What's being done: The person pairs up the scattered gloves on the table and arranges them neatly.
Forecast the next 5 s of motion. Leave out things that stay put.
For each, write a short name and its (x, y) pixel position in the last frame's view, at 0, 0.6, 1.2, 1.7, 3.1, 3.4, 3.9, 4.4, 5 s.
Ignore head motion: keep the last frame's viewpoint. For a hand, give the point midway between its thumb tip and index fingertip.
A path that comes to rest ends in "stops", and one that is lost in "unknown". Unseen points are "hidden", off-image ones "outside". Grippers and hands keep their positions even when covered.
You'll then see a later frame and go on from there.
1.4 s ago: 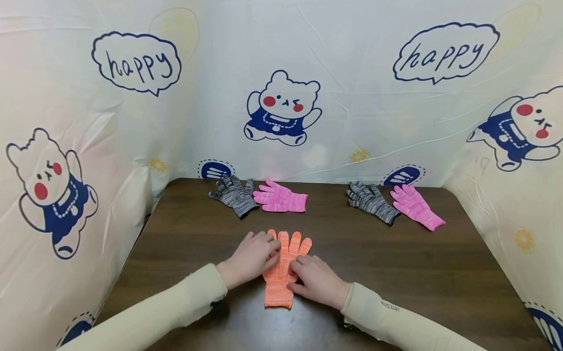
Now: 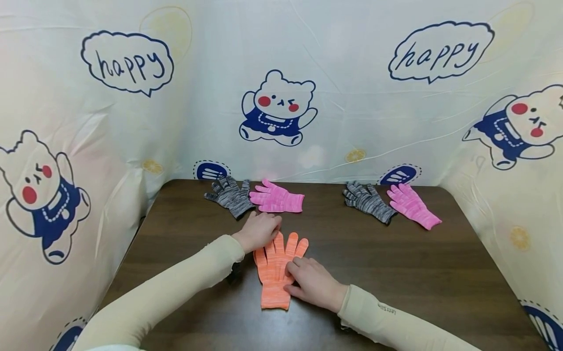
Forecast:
left hand: (270, 232) (272, 237) (262, 235) (261, 238) (259, 239) (259, 236) (253, 238) (248, 253) (245, 251)
right hand: (280, 285) (275, 293) (274, 295) (275, 294) (270, 296) stops

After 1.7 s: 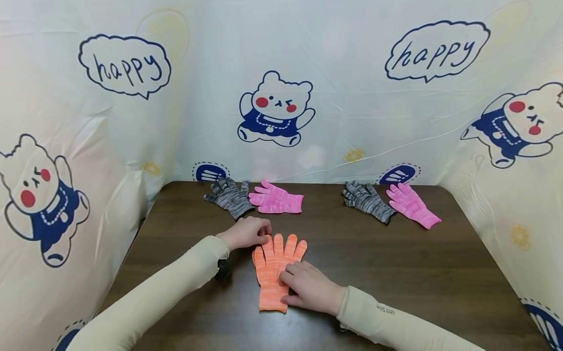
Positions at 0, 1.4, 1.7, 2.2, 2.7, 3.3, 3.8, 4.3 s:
left hand: (260, 239) (258, 239) (258, 237) (253, 239) (248, 254) (244, 252) (259, 262) (268, 283)
right hand: (274, 295) (269, 296) (269, 297) (269, 297) (269, 298) (269, 297) (271, 290) (286, 265)

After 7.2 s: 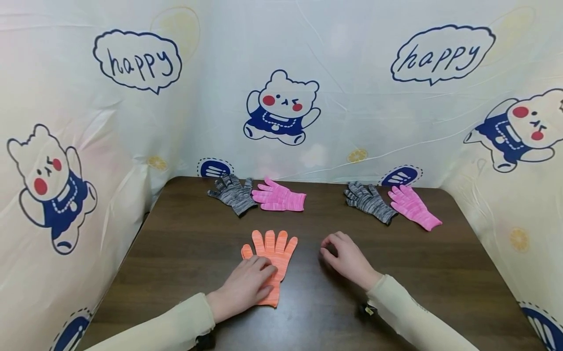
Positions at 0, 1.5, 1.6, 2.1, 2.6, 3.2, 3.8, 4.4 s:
orange knit gloves: (268, 267) (217, 257) (215, 257) (206, 257) stops
left hand: (267, 281) (215, 271) (211, 270) (203, 271) stops
right hand: (314, 251) (314, 256) (314, 257) (312, 258) (309, 258) (282, 244) (247, 214) (231, 198)

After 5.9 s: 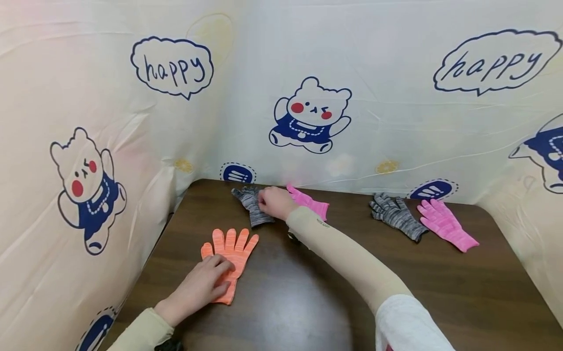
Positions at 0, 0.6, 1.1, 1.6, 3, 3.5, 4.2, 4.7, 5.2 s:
gray striped knit glove: (254, 205) (262, 213) (283, 225) (302, 239) (304, 277) (302, 277) (305, 277) (317, 276) (320, 276)
right hand: (251, 205) (259, 212) (283, 223) (303, 240) (302, 283) (300, 276) (306, 272) (319, 272) (322, 273)

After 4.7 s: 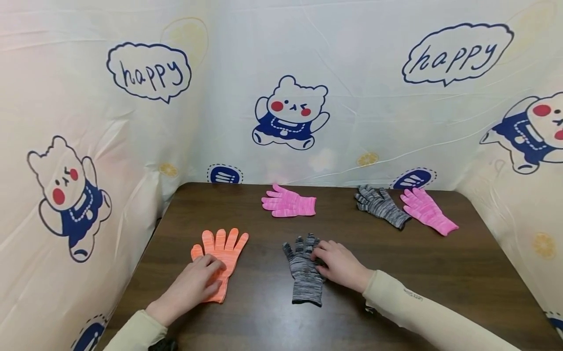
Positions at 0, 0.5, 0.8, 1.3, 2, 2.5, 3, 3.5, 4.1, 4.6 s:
left hand: (215, 279) (219, 278) (238, 276) (277, 286) (300, 285) stops

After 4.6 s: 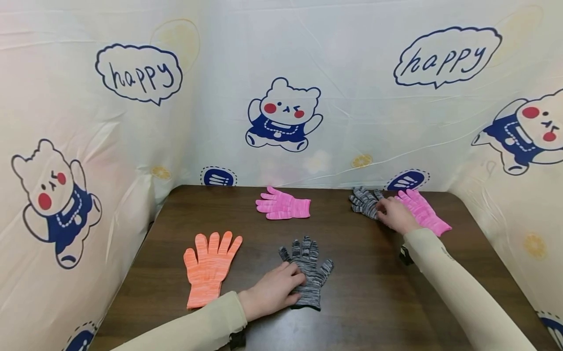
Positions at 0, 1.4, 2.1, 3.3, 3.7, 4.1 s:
gray striped knit glove: (373, 206) (377, 229) (367, 257) (359, 275) stops
right hand: (370, 211) (373, 229) (363, 255) (351, 275) stops

